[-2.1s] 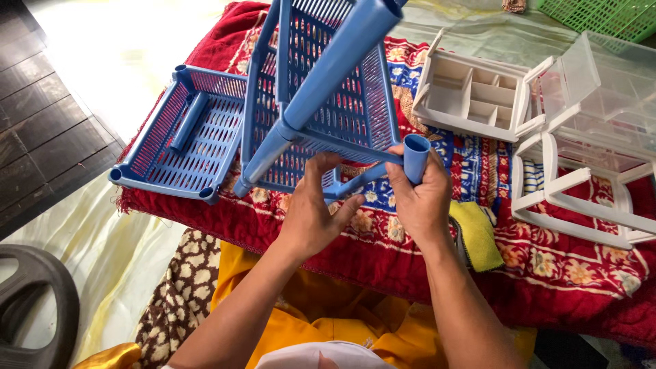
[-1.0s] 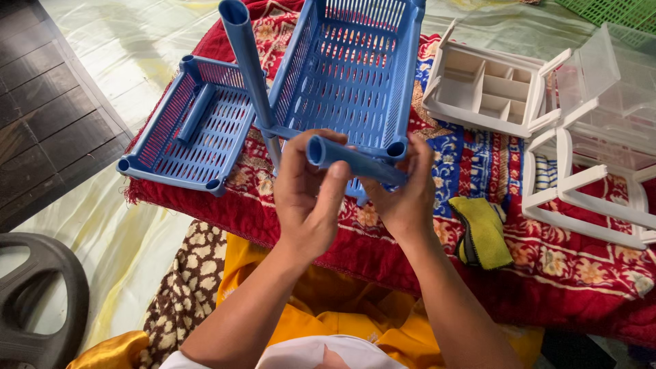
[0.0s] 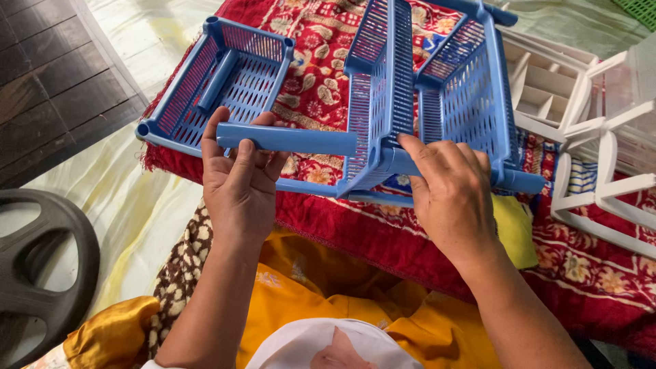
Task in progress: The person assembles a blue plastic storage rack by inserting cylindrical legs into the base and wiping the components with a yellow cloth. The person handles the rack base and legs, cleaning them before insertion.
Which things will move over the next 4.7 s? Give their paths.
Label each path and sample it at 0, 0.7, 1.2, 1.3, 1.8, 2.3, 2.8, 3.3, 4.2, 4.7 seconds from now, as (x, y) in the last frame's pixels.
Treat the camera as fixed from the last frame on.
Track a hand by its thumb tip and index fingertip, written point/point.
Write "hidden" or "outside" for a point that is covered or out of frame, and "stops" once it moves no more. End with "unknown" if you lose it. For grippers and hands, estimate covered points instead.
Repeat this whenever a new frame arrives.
blue plastic two-tier rack: (430, 103) (398, 96) (394, 102) (395, 102) (394, 104) (395, 102) (394, 103) (398, 102) (404, 100) (403, 100)
blue cylindrical rack leg: (287, 139) (277, 158) (283, 159) (283, 160) (282, 159) (287, 159) (284, 159) (290, 160) stops
left hand: (248, 141)/(223, 110) (240, 161)/(220, 138) (246, 161)/(226, 137) (245, 160)/(225, 138) (247, 162)/(223, 134) (267, 164)/(233, 135) (278, 172)/(258, 144) (288, 169)/(264, 149) (292, 170)/(267, 150) (293, 172)/(265, 151)
right hand: (415, 175)/(401, 138) (394, 167)/(371, 139) (391, 168)/(371, 142) (392, 169)/(372, 142) (391, 170)/(371, 141) (367, 180)/(372, 141) (374, 168)/(392, 158) (373, 168)/(395, 161) stops

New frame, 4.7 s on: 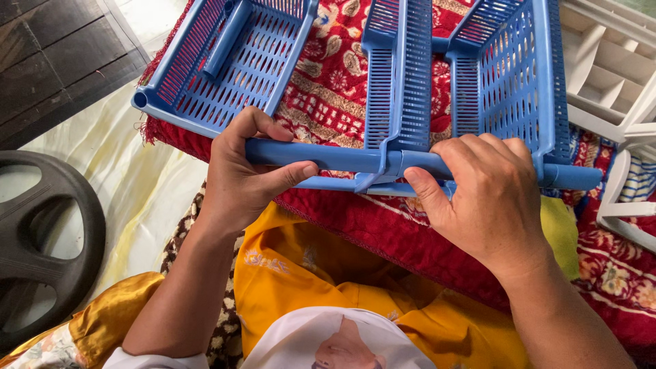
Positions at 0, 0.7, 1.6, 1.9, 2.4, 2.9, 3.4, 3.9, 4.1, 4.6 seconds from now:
blue plastic two-tier rack: (459, 90) (460, 103) (441, 56) (454, 67) outside outside (430, 38) (428, 49) (435, 43) (432, 74)
blue cylindrical rack leg: (314, 156) (306, 169) outside outside outside outside outside (572, 136) (566, 144) (572, 147)
left hand: (314, 169)/(282, 143) (300, 179)/(267, 109) (342, 132)/(361, 102) (382, 77)/(395, 78) (446, 88)/(398, 15) (430, 90)/(395, 33) (411, 117)/(412, 99) (323, 117)/(318, 110) (325, 119)/(322, 119) (317, 126)/(307, 99)
right hand: (405, 171)/(435, 162) (402, 186)/(430, 166) (495, 139)/(488, 140) (498, 147)/(489, 146) (571, 172)/(563, 146) (602, 188)/(562, 150) (480, 131)/(479, 110) (487, 126)/(493, 108) (489, 122)/(499, 106) (486, 137)/(518, 121)

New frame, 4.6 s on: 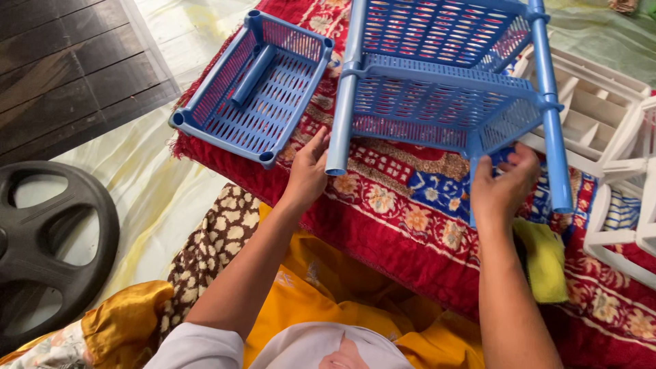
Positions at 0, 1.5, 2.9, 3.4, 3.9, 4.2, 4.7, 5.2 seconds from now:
blue cylindrical rack leg: (253, 75) (248, 102) (422, 194) (412, 202) (415, 193) (415, 210) (409, 209) (406, 203)
yellow cloth: (541, 260) (541, 260) (409, 230) (403, 233) (399, 237) (428, 199) (412, 223) (404, 227)
left hand: (335, 142)/(326, 119) (254, 126)/(256, 103) (405, 203)/(419, 194) (398, 193)/(415, 192) (402, 184)/(414, 172) (410, 200)/(419, 189) (398, 197)/(410, 187) (395, 188)/(408, 182)
right hand: (484, 159)/(511, 146) (285, 180)/(284, 157) (413, 234)/(420, 212) (409, 234)/(417, 210) (398, 241)/(404, 216) (428, 197)/(443, 172) (412, 221)/(421, 198) (404, 229)/(410, 207)

